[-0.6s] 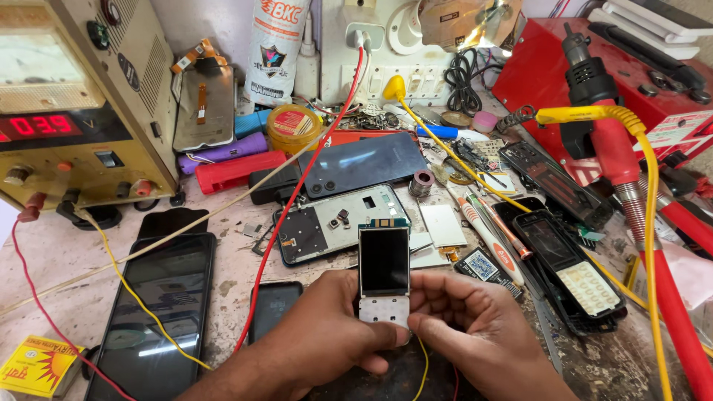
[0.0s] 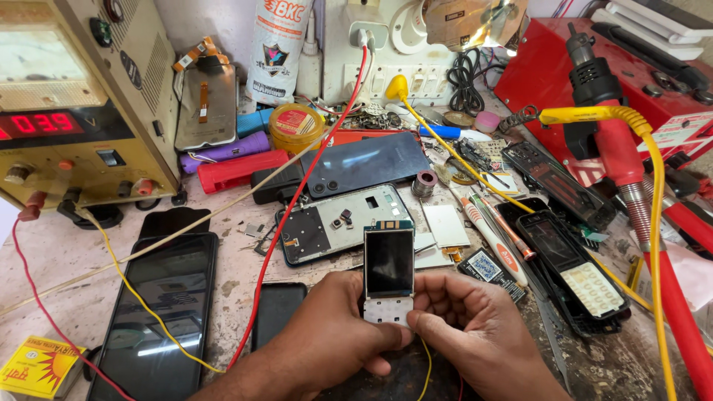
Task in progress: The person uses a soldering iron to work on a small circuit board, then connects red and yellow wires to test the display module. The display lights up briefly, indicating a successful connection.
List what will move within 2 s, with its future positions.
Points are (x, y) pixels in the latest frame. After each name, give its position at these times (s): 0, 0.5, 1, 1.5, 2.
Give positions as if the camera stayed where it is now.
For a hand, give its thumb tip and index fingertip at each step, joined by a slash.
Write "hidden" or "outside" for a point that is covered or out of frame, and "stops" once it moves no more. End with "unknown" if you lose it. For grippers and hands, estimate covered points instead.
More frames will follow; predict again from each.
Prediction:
left hand: (409, 336)/(411, 319) (410, 337)/(412, 322) (411, 339)/(411, 324) (408, 347)/(411, 328) (410, 354)/(411, 333)
right hand: (413, 321)/(402, 294) (410, 316)/(405, 291) (413, 316)/(407, 304) (415, 320)/(412, 307) (414, 326)/(412, 311)

